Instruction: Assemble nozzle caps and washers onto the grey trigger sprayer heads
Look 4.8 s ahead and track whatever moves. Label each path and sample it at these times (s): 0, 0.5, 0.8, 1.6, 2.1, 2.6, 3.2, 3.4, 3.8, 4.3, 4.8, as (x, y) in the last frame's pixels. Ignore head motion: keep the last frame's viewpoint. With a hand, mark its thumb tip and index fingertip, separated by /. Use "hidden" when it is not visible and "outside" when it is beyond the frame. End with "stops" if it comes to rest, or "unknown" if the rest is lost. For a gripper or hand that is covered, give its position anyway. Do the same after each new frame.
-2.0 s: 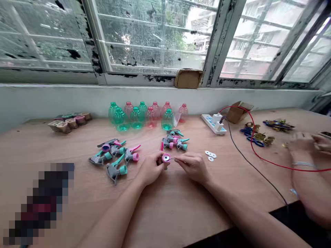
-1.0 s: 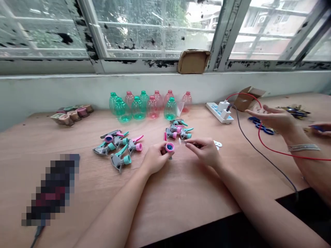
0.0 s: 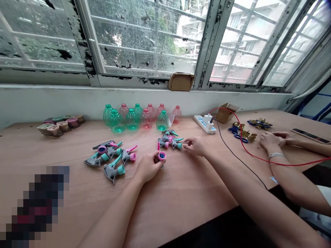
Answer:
grey sprayer head with pink collar: (161, 156) (159, 156) (157, 152) (130, 147) stops
grey sprayer head with teal collar: (176, 145) (176, 145) (176, 145) (175, 143) (185, 140) (167, 157) (158, 158) (158, 158) (159, 158) (157, 158) (156, 155)
thin metal pick tool: (183, 143) (188, 136) (192, 132) hidden hidden hidden (169, 149) (168, 152) (167, 156) (164, 157) (163, 156)
left hand: (165, 160)/(165, 160) (163, 160)/(163, 162) (163, 155)/(162, 156) (157, 158)/(161, 150) (162, 161)/(166, 154) (166, 164)/(165, 153) (160, 163)/(164, 157) (160, 163)/(164, 157) (159, 163)/(165, 156) (156, 164)/(166, 155) (158, 159)/(163, 149)
right hand: (186, 147)/(183, 144) (198, 140)/(197, 141) (194, 134)/(194, 136) (177, 141)/(176, 142) (181, 140)/(187, 146) (169, 161)/(165, 156) (171, 150)/(169, 152) (171, 152)/(169, 153) (170, 154)/(172, 157) (166, 158)/(171, 161) (164, 155)/(168, 158)

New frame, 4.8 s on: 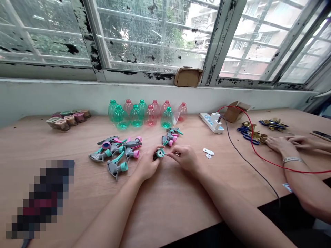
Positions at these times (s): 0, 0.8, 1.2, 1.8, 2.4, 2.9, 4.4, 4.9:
white round washer: (161, 153) (161, 156) (163, 160) (160, 156) (163, 160) (159, 156) (162, 157) (161, 154)
left hand: (161, 158)/(166, 147) (159, 160)/(166, 152) (159, 162)/(169, 157) (160, 159)/(166, 152) (157, 163)/(167, 157) (157, 161)/(166, 154) stops
right hand: (167, 154)/(171, 157) (167, 155)/(173, 160) (169, 160)/(173, 163) (165, 158)/(169, 161) (170, 158)/(173, 161) (166, 157)/(167, 160) (169, 159)/(168, 160) (168, 156)/(167, 157)

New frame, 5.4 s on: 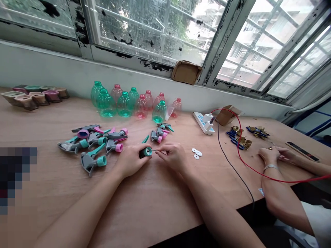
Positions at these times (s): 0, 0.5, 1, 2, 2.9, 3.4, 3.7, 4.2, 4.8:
right hand: (157, 151)/(156, 152) (157, 153)/(158, 156) (155, 157)/(157, 159) (155, 151)/(157, 155) (151, 155)/(152, 155) (151, 151)/(153, 154) (155, 150)/(157, 153) (155, 152)/(157, 155) (151, 151)/(152, 154)

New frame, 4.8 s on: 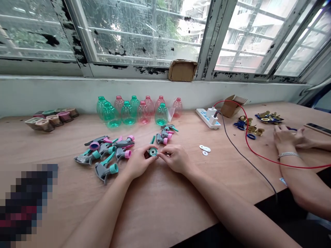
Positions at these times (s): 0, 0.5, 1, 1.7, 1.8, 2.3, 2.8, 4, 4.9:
grey sprayer head with teal collar: (152, 152) (151, 153) (152, 151) (157, 154) (157, 156) (154, 153) stops
white round washer: (153, 152) (153, 152) (155, 150) (159, 156) (159, 157) (156, 153) stops
left hand: (156, 156)/(159, 150) (158, 155)/(159, 148) (157, 155)/(159, 147) (160, 160)/(165, 153) (160, 160)/(165, 153) (158, 158)/(163, 149) (160, 157)/(160, 150) (158, 158)/(161, 151) (157, 157)/(158, 149)
right hand: (158, 154)/(159, 157) (161, 151)/(161, 153) (160, 152)/(163, 157) (163, 155)/(164, 160) (163, 155)/(163, 159) (160, 154)/(159, 157) (161, 151)/(161, 152) (161, 156)/(161, 158) (166, 154)/(158, 152)

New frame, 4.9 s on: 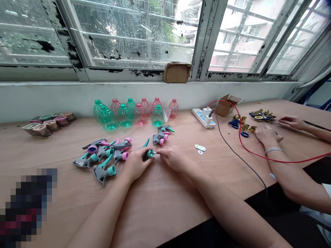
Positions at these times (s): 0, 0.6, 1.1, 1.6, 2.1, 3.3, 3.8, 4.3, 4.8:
grey sprayer head with teal collar: (149, 154) (152, 156) (148, 152) (148, 150) (142, 148) (102, 160) stops
grey sprayer head with pink collar: (158, 140) (158, 140) (158, 140) (158, 140) (158, 140) (158, 140) (153, 142) (154, 142) (148, 152)
thin metal pick tool: (156, 153) (158, 157) (155, 153) (155, 150) (163, 147) hidden hidden hidden hidden
white round washer: (152, 153) (154, 157) (149, 151) (153, 147) (192, 148) stops
left hand: (154, 157)/(154, 150) (154, 159)/(158, 156) (154, 155)/(155, 151) (153, 154)/(153, 146) (145, 153)/(149, 145) (148, 156)/(146, 148) (147, 157)/(153, 145) (148, 153)/(155, 144) (150, 155)/(152, 150)
right hand: (162, 154)/(155, 152) (162, 157)/(164, 161) (161, 154)/(155, 155) (159, 153)/(152, 152) (163, 151)/(161, 149) (161, 149)/(160, 140) (161, 152)/(158, 145) (163, 147)/(157, 140) (162, 147)/(159, 142)

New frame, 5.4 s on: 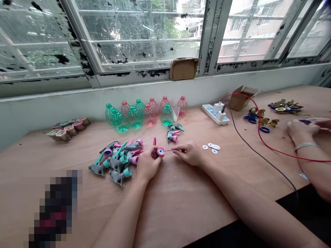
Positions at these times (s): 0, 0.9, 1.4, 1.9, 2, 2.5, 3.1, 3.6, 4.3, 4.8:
right hand: (175, 151)/(171, 151) (175, 155)/(176, 157) (174, 155)/(175, 157) (173, 156)/(175, 158) (173, 156)/(175, 158) (173, 155)/(173, 157) (171, 153)/(171, 155) (171, 153)/(171, 154) (169, 154)/(171, 156) (169, 153)/(167, 155)

